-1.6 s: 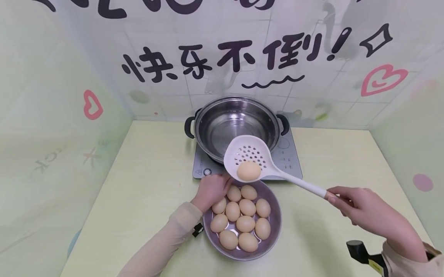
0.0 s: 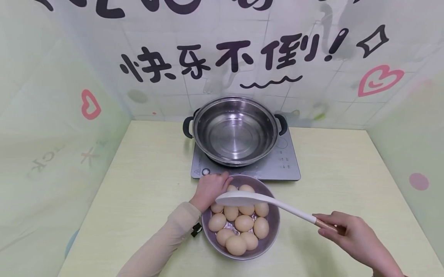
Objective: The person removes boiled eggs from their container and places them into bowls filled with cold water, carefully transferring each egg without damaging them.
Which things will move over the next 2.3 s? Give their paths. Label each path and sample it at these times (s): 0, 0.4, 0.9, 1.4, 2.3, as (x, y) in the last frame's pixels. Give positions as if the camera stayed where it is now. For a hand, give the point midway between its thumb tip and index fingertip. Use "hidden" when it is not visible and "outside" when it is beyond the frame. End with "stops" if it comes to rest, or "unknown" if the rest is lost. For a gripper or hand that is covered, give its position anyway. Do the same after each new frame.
white slotted spoon: (274, 202) (273, 199) (307, 170) (322, 159) (307, 157)
right hand: (311, 224) (310, 227) (317, 209) (318, 180) (304, 179)

